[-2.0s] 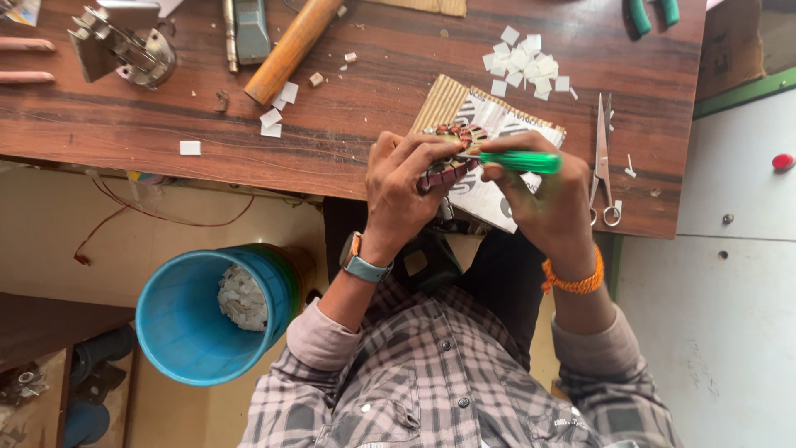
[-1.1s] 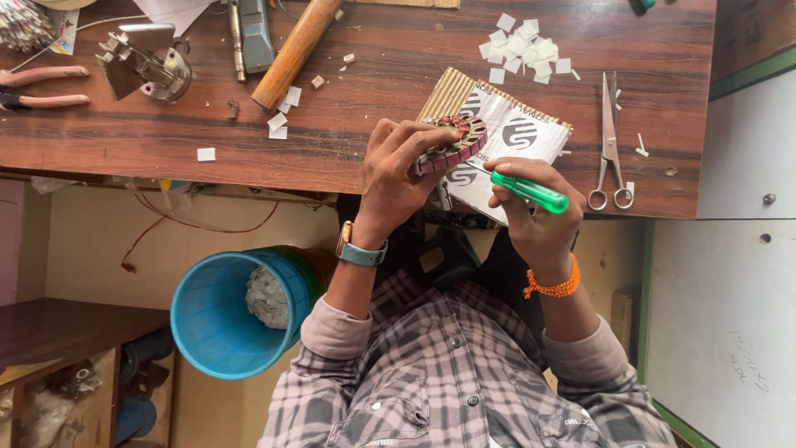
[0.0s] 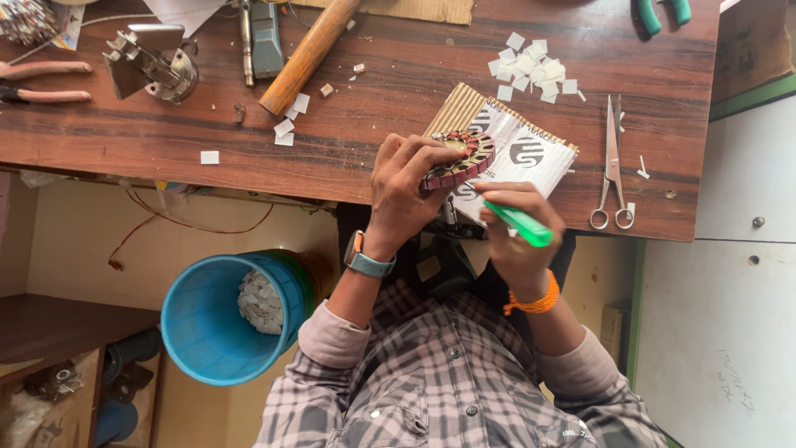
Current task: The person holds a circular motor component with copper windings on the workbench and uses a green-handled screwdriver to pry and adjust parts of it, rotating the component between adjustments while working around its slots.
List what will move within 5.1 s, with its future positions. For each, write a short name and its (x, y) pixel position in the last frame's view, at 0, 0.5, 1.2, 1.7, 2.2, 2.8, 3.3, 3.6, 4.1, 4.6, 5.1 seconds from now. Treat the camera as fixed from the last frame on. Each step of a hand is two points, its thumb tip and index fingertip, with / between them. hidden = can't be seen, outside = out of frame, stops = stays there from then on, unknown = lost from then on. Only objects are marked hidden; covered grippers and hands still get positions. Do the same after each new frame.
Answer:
circular motor stator with copper windings: (459, 159) (452, 152) (471, 157) (463, 159) (456, 159) (454, 166) (452, 165) (455, 166) (450, 163) (456, 161) (450, 123)
green-handled screwdriver: (510, 218) (524, 189) (524, 206) (517, 217) (539, 196) (482, 231) (527, 183) (523, 186) (510, 161) (516, 171) (579, 165)
corrugated cardboard piece with printed white face: (501, 156) (501, 161) (522, 157) (517, 166) (518, 170) (519, 163) (513, 171) (513, 171) (513, 171) (513, 171) (503, 147)
left hand: (459, 178)/(460, 152) (450, 174)/(445, 149) (463, 180)/(472, 148) (455, 180)/(463, 146) (436, 186)/(456, 155) (448, 187)/(453, 155) (449, 190)/(457, 156) (455, 192)/(461, 146) (450, 187)/(457, 152) (449, 181)/(457, 152) (449, 143)/(438, 108)
right hand: (481, 206)/(490, 196) (498, 185)/(507, 169) (492, 196)/(502, 186) (489, 211)/(497, 197) (515, 196)/(522, 182) (458, 219)/(473, 205) (500, 187)/(509, 170) (494, 187)/(502, 172) (480, 168)/(487, 152) (487, 173)/(495, 153) (582, 162)/(577, 152)

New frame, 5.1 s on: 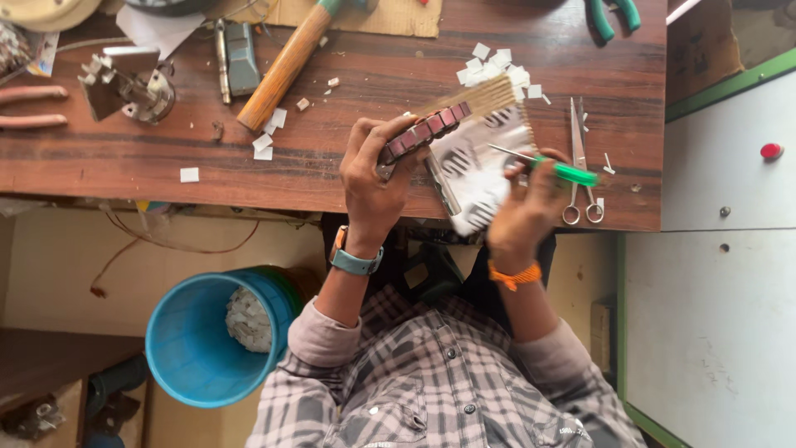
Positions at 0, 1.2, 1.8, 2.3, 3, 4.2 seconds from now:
circular motor stator with copper windings: (424, 131) (453, 150) (459, 148) (455, 148) (456, 156) (471, 147)
green-handled screwdriver: (551, 165) (521, 197) (495, 188) (506, 177) (521, 165) (608, 188)
corrugated cardboard piece with printed white face: (479, 152) (459, 148) stops
left hand: (424, 150)/(411, 116) (445, 177)/(446, 144) (449, 170)/(458, 139) (450, 170)/(455, 139) (449, 185)/(458, 142) (463, 170)/(465, 133)
right hand: (553, 162)/(548, 153) (490, 195)/(506, 176) (469, 184)/(480, 164) (474, 174)/(485, 158) (500, 170)/(505, 150) (598, 193)/(598, 178)

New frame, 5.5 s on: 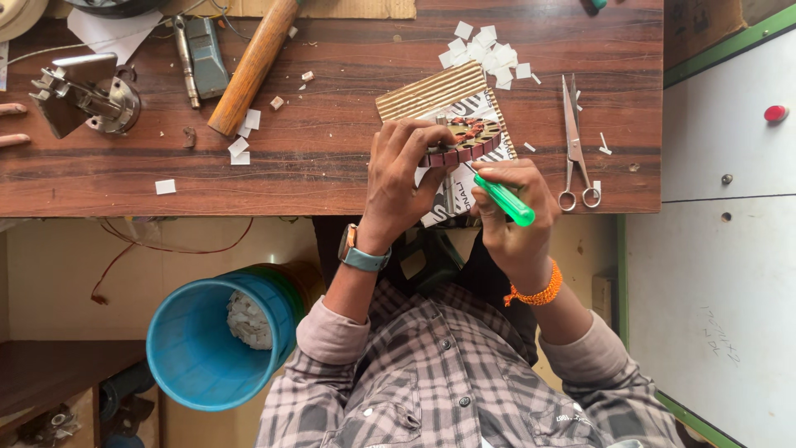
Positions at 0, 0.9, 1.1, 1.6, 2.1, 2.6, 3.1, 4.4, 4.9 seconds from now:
circular motor stator with copper windings: (463, 142) (454, 148) (459, 149) (463, 149) (452, 155) (445, 155) (446, 153) (430, 152) (422, 156)
green-handled screwdriver: (499, 194) (544, 153) (534, 165) (516, 171) (575, 176) (516, 199) (501, 208) (476, 198) (482, 201)
left hand: (455, 164)/(449, 138) (459, 177)/(443, 137) (467, 179)/(454, 141) (470, 180)/(464, 143) (441, 190)/(440, 153) (426, 181)/(435, 151) (439, 178)/(445, 149) (425, 173)/(430, 140) (419, 174)/(417, 145)
right hand: (470, 186)/(483, 171) (519, 155)/(525, 133) (511, 166)/(515, 144) (487, 172)/(497, 145) (556, 172)/(564, 158) (493, 195)/(504, 178) (473, 201)/(487, 185) (450, 193)/(459, 180) (468, 199)/(478, 184)

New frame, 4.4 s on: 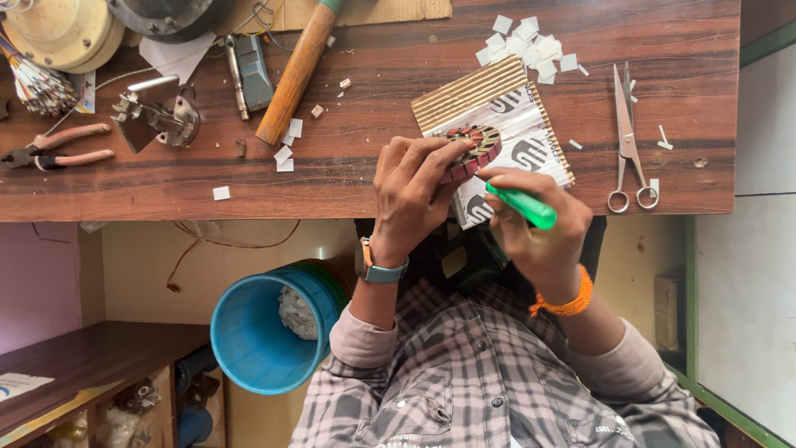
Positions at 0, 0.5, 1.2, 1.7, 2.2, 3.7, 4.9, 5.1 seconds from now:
circular motor stator with copper windings: (466, 153) (459, 158) (466, 159) (468, 158) (453, 158) (514, 150) (544, 149) (546, 147)
green-handled screwdriver: (515, 200) (521, 203) (536, 162) (509, 177) (584, 199) (594, 212) (661, 223) (636, 207)
left hand: (463, 174)/(466, 141) (456, 175)/(453, 147) (463, 185)/(458, 130) (462, 186)/(465, 148) (450, 184)/(444, 157) (485, 175)/(499, 145) (539, 168)/(549, 149) (542, 163)/(549, 144)
right hand: (488, 194)/(497, 181) (506, 201)/(517, 186) (517, 168)/(516, 149) (488, 179)/(487, 159) (565, 192)/(575, 186) (570, 206)/(580, 190) (642, 231)/(656, 204) (615, 214)/(633, 189)

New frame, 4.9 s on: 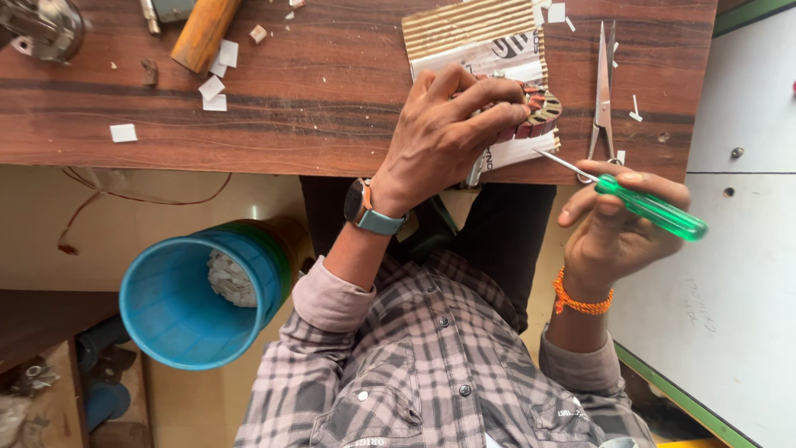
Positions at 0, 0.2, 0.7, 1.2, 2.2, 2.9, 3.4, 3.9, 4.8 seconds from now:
circular motor stator with copper windings: (520, 109) (522, 108) (519, 106) (516, 105) (483, 108) (481, 109) (471, 109) (474, 110) (464, 114)
green-handled screwdriver: (628, 195) (604, 179) (600, 155) (625, 152) (552, 183) (611, 169) (573, 175) (550, 178) (561, 195)
left hand: (512, 131)/(526, 110) (516, 126)/(527, 105) (512, 122)/(524, 99) (503, 151)/(513, 109) (452, 135)/(475, 107) (459, 133)/(465, 110) (444, 133)/(469, 99) (462, 138)/(474, 99) (444, 142)/(453, 108)
right hand: (612, 204)/(623, 176) (585, 184)/(601, 160) (582, 155)/(594, 141) (638, 161)/(626, 144) (532, 177)/(540, 156) (592, 166)/(597, 144) (559, 173)/(562, 155) (528, 170)/(532, 151) (535, 175)/(544, 168)

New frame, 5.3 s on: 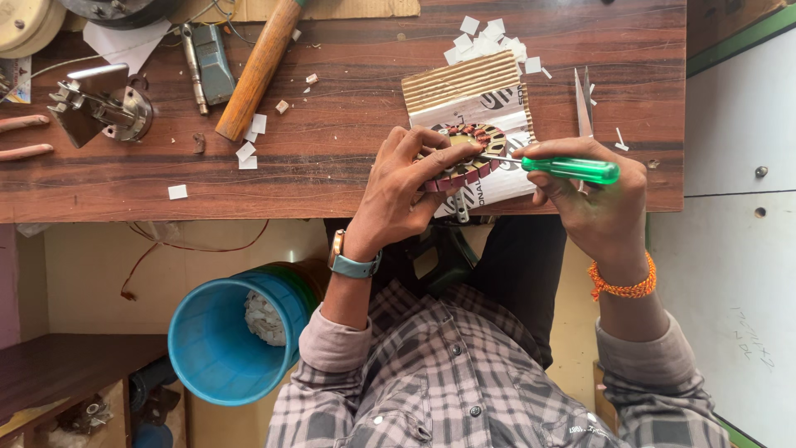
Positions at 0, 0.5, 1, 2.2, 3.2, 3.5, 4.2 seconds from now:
green-handled screwdriver: (553, 167) (522, 167) (597, 195) (510, 184) (569, 203) (552, 171) (552, 149)
left hand: (451, 187)/(477, 144) (448, 185)/(476, 147) (433, 190)/(462, 147) (452, 174)/(454, 144) (466, 174)/(458, 135) (469, 180)/(470, 145) (483, 178)/(487, 145)
right hand: (531, 168)/(532, 152) (496, 170)/(498, 152) (574, 195)/(577, 181) (480, 185)/(491, 166) (542, 197)/(554, 188) (528, 169)/(536, 152) (524, 160)/(529, 140)

